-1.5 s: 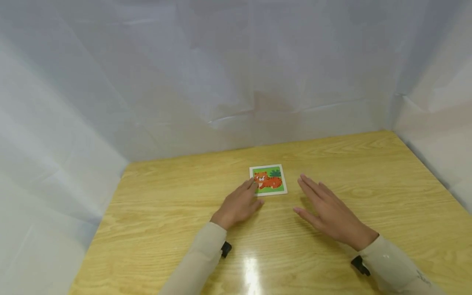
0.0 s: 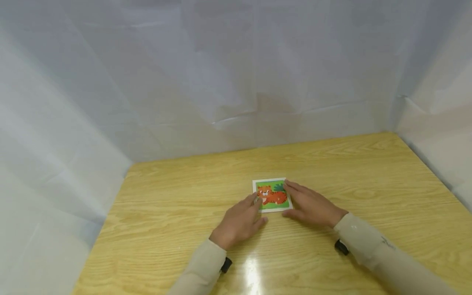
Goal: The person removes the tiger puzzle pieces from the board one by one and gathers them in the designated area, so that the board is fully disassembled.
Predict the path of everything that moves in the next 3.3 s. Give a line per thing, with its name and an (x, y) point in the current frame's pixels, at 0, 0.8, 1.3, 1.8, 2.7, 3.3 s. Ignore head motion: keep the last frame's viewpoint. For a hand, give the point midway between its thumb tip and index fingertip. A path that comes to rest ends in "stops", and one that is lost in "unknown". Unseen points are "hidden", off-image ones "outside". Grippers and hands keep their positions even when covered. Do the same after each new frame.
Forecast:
left hand: (257, 205) (251, 192) (251, 187) stops

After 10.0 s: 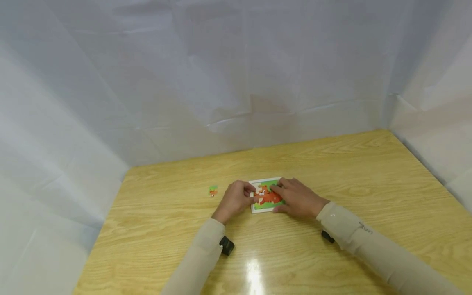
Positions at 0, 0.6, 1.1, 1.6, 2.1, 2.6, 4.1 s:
puzzle piece with tiger face: (260, 194) (260, 194) (260, 194) (260, 194) (260, 193) (260, 193) (217, 197)
left hand: (250, 194) (250, 194) (250, 194) (250, 193) (249, 192) (248, 190) (209, 192)

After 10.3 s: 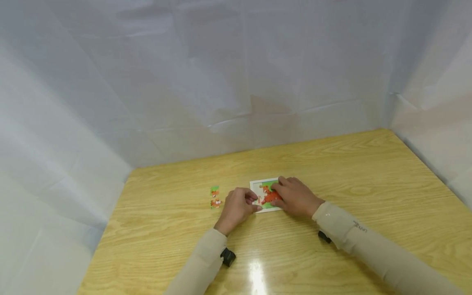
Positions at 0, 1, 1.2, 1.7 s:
puzzle piece with tiger paws: (262, 202) (252, 201) (244, 204) (226, 211)
left hand: (253, 203) (242, 196) (233, 198) (217, 205)

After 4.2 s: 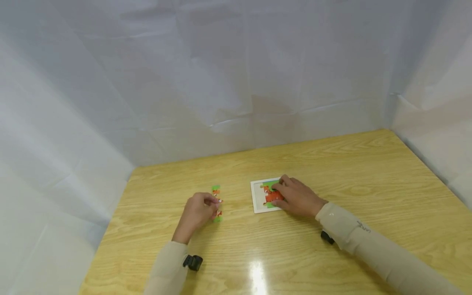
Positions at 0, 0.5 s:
left hand: (214, 203) (239, 192)

